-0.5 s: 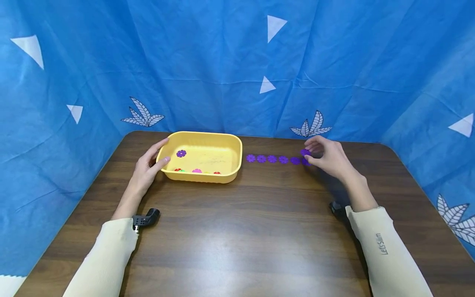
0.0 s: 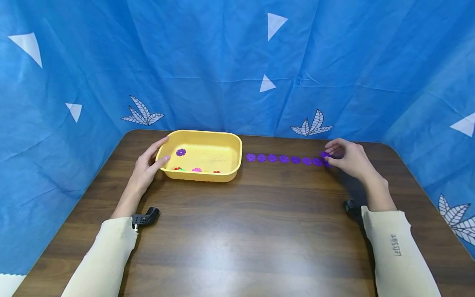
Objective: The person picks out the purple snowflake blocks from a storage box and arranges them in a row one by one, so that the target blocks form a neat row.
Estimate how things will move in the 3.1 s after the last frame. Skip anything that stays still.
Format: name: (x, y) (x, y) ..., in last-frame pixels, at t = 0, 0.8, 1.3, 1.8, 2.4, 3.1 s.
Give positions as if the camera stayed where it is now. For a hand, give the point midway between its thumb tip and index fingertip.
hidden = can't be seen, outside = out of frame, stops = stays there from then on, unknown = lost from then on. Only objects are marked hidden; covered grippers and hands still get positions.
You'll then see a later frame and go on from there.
purple snowflake block: (325, 155) (339, 162) stops
right hand: (328, 154) (341, 161) (341, 160) (340, 146) (306, 139) (273, 133)

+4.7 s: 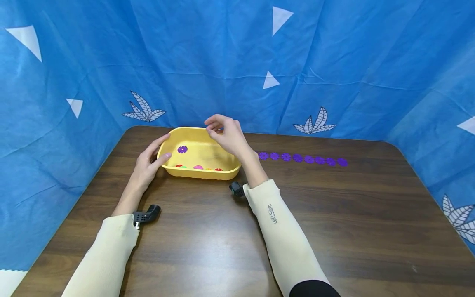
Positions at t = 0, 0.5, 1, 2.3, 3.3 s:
purple snowflake block: (183, 149) (183, 149) (182, 150) (198, 160) (215, 148)
right hand: (204, 127) (184, 139) (180, 157) (193, 162) (213, 143)

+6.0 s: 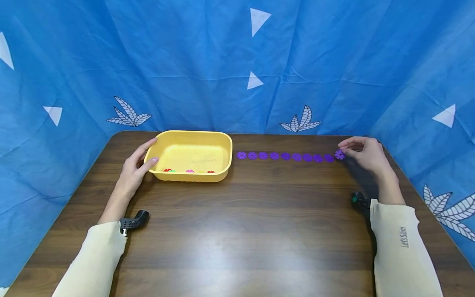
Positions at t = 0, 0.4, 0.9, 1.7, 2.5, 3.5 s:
right hand: (343, 147) (345, 152) (343, 152) (343, 152) (355, 148) (364, 158)

